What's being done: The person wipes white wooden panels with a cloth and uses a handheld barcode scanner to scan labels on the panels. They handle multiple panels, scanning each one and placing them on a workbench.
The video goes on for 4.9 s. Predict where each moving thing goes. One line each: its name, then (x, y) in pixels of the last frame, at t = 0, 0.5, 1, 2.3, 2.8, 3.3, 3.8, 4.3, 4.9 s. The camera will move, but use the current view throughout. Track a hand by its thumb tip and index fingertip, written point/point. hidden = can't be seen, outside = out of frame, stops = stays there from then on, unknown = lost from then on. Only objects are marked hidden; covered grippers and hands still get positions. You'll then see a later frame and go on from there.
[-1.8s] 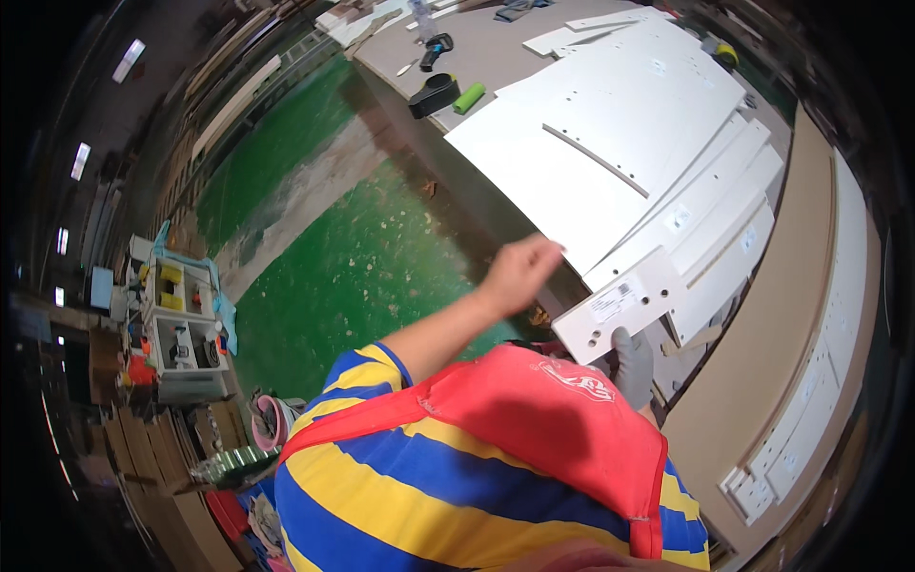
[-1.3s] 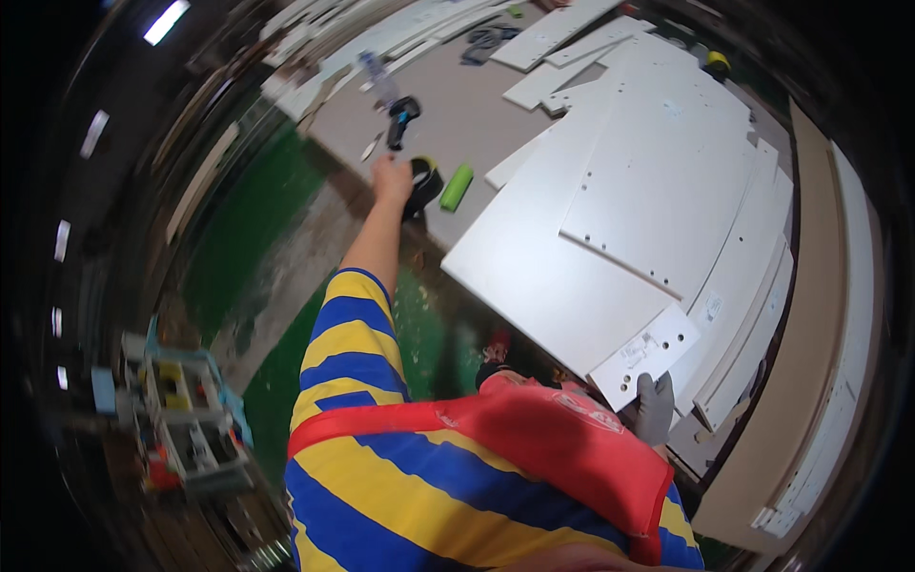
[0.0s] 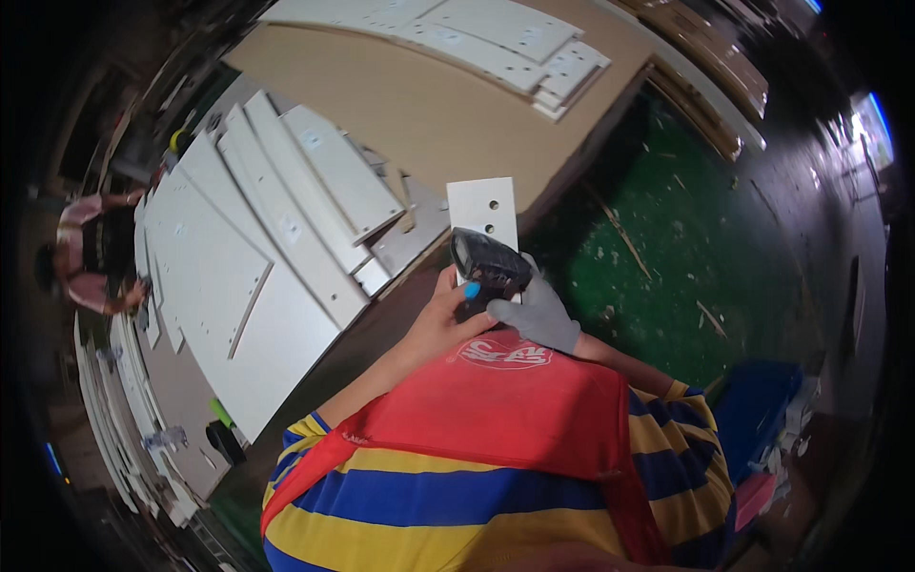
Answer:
small white panel with four holes: (483, 229) (536, 106) (466, 104) (475, 125) (476, 127) (489, 108) (579, 65) (571, 77) (573, 81)
black handheld barcode scanner: (486, 272) (675, 87) (607, 53) (605, 45) (605, 43) (609, 43) (619, 46) (619, 44) (615, 38)
left hand: (495, 319)/(498, 285) (558, 116)/(558, 110) (482, 103)/(460, 106) (487, 130)/(483, 128) (487, 134)/(484, 133) (506, 103)/(492, 106) (580, 65)/(564, 45) (586, 88)/(578, 64) (538, 93)/(502, 95)
right hand: (493, 303)/(488, 262) (670, 90)/(656, 89) (606, 56)/(610, 66) (603, 39)/(607, 59) (604, 36)/(605, 56) (608, 35)/(607, 54) (620, 41)/(608, 53) stops

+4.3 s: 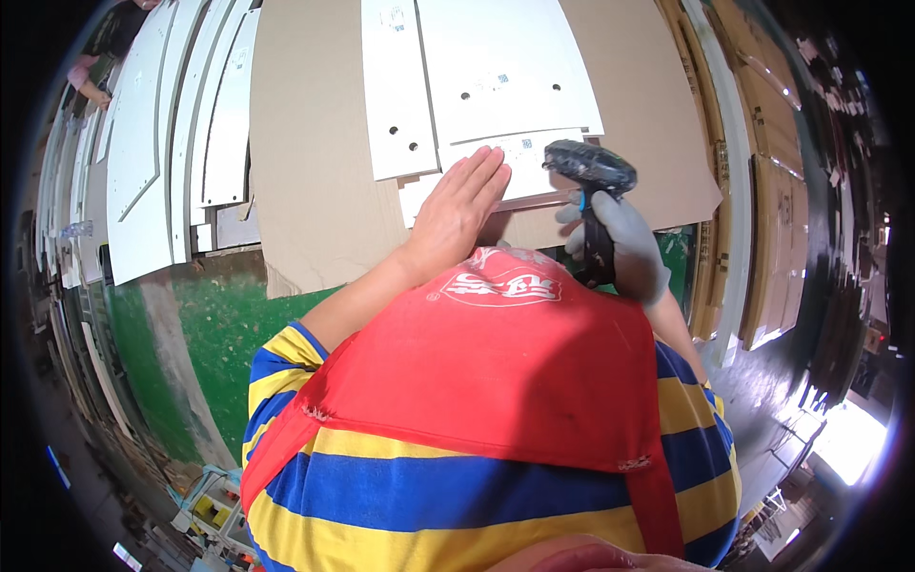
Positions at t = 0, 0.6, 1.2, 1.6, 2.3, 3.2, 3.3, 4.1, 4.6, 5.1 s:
black handheld barcode scanner: (593, 197) (605, 183) (618, 174) (619, 178) (621, 132) (557, 95) (543, 71) (451, 27) outside outside
left hand: (491, 205)/(509, 169) (413, 170)/(375, 142) (427, 177)/(372, 145) (445, 229)/(424, 196) (424, 168)/(381, 146) (415, 167)/(391, 142) (414, 167)/(388, 143) (363, 120)/(356, 101) stops
right hand: (602, 186)/(573, 199) (606, 185)/(584, 188) (624, 168)/(600, 171) (629, 166)/(607, 170) (625, 121)/(598, 130) (555, 78)/(538, 97) (538, 55)/(518, 75) (441, 3)/(435, 40) outside outside

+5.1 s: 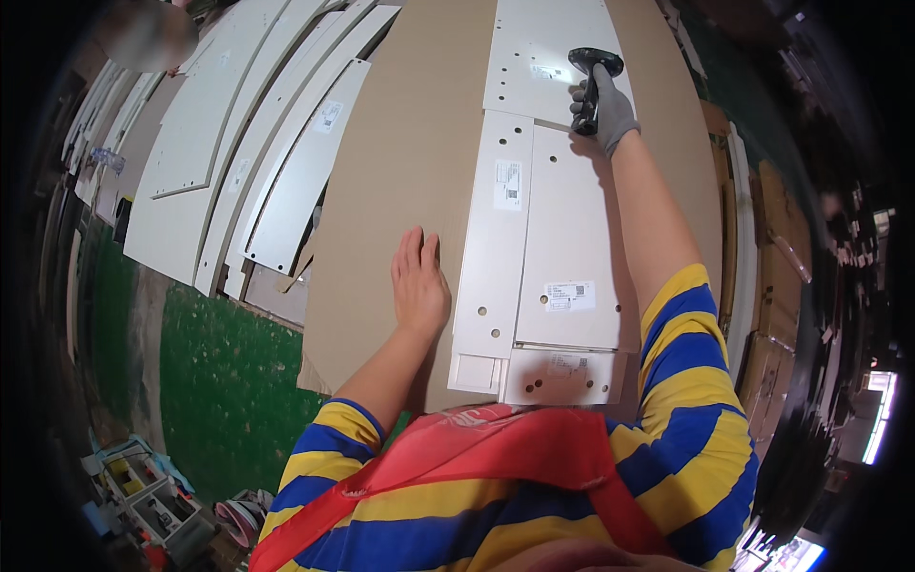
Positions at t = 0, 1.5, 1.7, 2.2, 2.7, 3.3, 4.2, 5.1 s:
black handheld barcode scanner: (592, 86) (669, 311) (723, 319) (635, 300) (626, 294) (641, 307) (487, 333) (211, 194)
medium rectangular white panel: (572, 233) (597, 237) (623, 228) (653, 187) (628, 210) (588, 228) stops
left hand: (433, 259)/(430, 236) (569, 318)/(573, 272) (580, 252)/(551, 211) (607, 161)/(607, 171) (573, 204)/(578, 208) (498, 274)/(463, 230) (258, 343)/(254, 326) (156, 292)/(148, 286)
right hand: (596, 66)/(580, 86) (680, 302)/(661, 293) (740, 312)/(715, 299) (638, 288)/(618, 292) (637, 281)/(618, 286) (653, 300)/(630, 296) (496, 333)/(472, 293) (206, 185)/(210, 197)

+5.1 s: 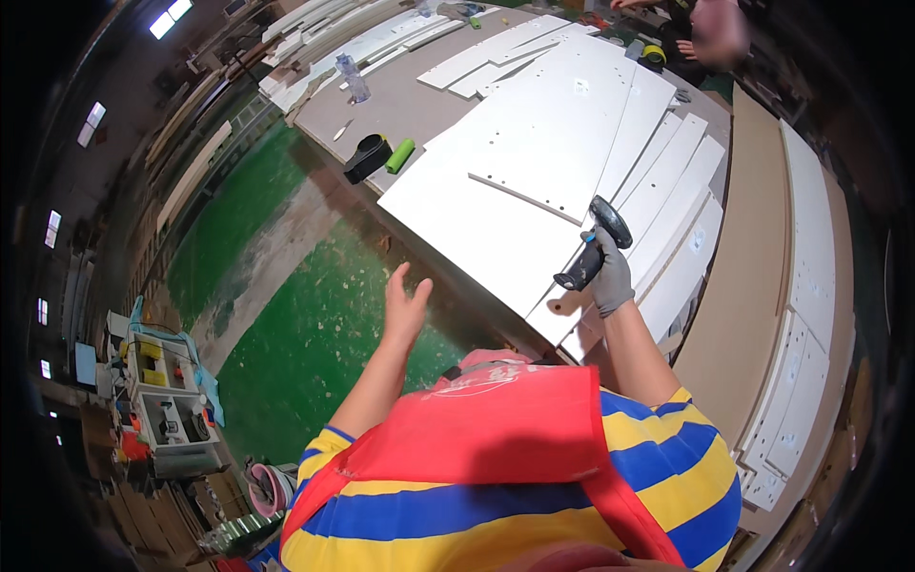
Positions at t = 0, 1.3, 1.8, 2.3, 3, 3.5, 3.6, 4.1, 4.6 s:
black handheld barcode scanner: (596, 242) (551, 273) (553, 271) (533, 251) (542, 249) (540, 252) (540, 253) (538, 257) (668, 263)
large wide white panel: (565, 129) (536, 147) stops
left hand: (429, 285)/(406, 267) (441, 224)/(432, 193) (446, 227)/(437, 198) (436, 213)/(429, 189) (454, 211)/(446, 178) (454, 209)/(444, 177) (453, 208)/(444, 176) (455, 203)/(445, 173) (442, 201)/(439, 171)
right hand: (602, 232)/(583, 240) (555, 270)/(538, 274) (559, 267)/(543, 274) (528, 242)/(518, 250) (544, 246)/(537, 245) (545, 249)/(532, 247) (545, 249)/(532, 247) (540, 254)/(531, 251) (681, 257)/(668, 255)

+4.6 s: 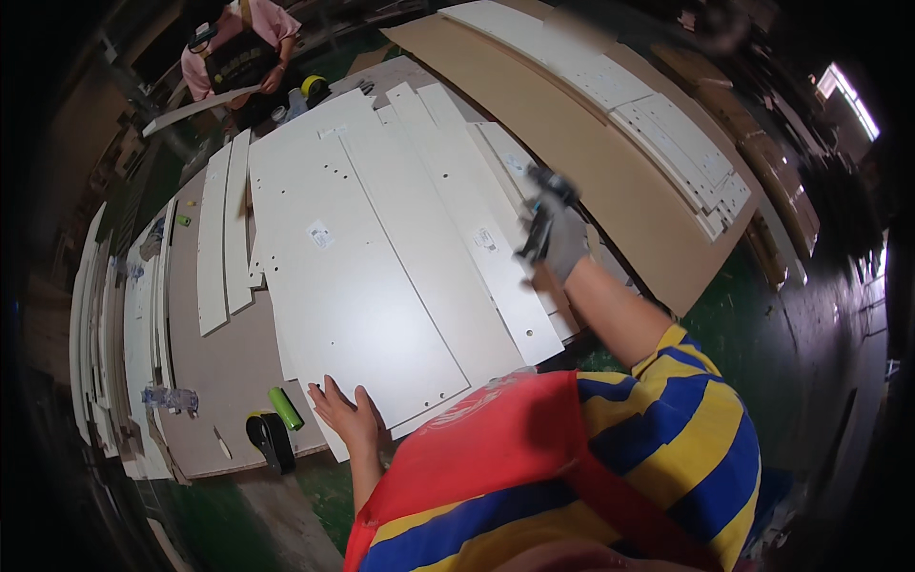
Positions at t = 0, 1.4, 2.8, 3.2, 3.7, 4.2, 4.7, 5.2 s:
black handheld barcode scanner: (545, 212) (394, 340) (694, 419) (778, 288) (753, 152) (654, 81) (654, 82) (649, 86)
left hand: (360, 390)/(326, 376) (192, 399)/(180, 400) (461, 151)/(445, 156) (633, 167)/(601, 159) (671, 173)/(634, 167) (671, 176)/(642, 168) (670, 179)/(641, 173) (661, 176)/(632, 173)
right hand: (548, 196)/(536, 206) (390, 323)/(387, 335) (703, 417)/(688, 403) (784, 281)/(771, 278) (755, 142)/(743, 146) (649, 71)/(648, 79) (648, 77)/(649, 85) (645, 82)/(641, 85)

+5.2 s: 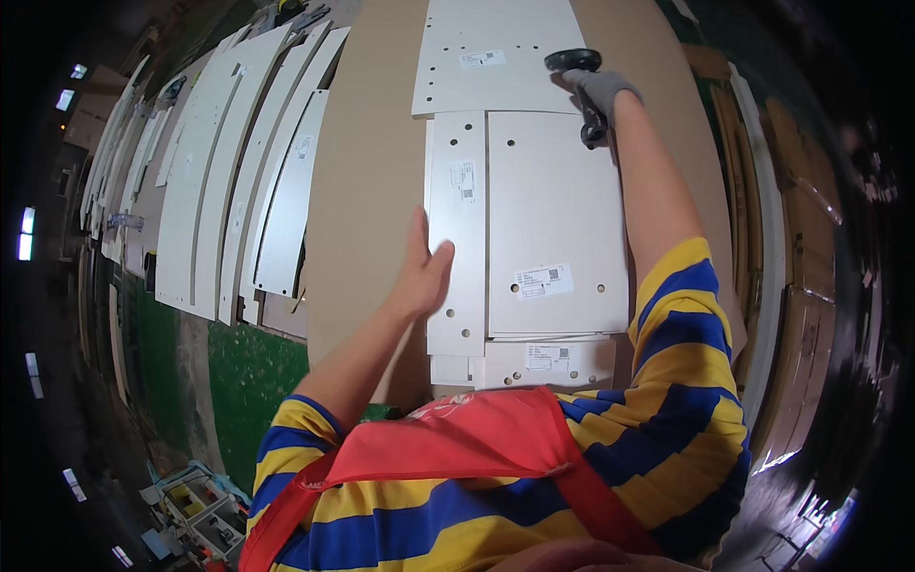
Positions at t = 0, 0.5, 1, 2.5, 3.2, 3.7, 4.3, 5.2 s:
black handheld barcode scanner: (583, 90) (597, 89) (595, 110) (611, 144) (600, 92) (365, 166) (191, 285) (219, 330)
long narrow white strip: (566, 34) (566, 34) (566, 34) (546, 76) hidden hidden hidden hidden
large wide white panel: (193, 179) (193, 179) (193, 179) (193, 179) (193, 179) (188, 204) (216, 196) (206, 263)
left hand: (445, 238)/(416, 211) (448, 119)/(430, 108) (510, 90)/(525, 113) (541, 119)/(547, 145) (329, 277)/(319, 264) (199, 293)/(175, 301) (181, 277)/(167, 277) (189, 343)/(199, 342)
right hand: (565, 79)/(575, 83) (584, 72)/(582, 83) (587, 92)/(576, 102) (614, 132)/(587, 134) (596, 77)/(592, 90) (352, 157)/(353, 154) (184, 284)/(193, 292) (208, 328)/(222, 333)

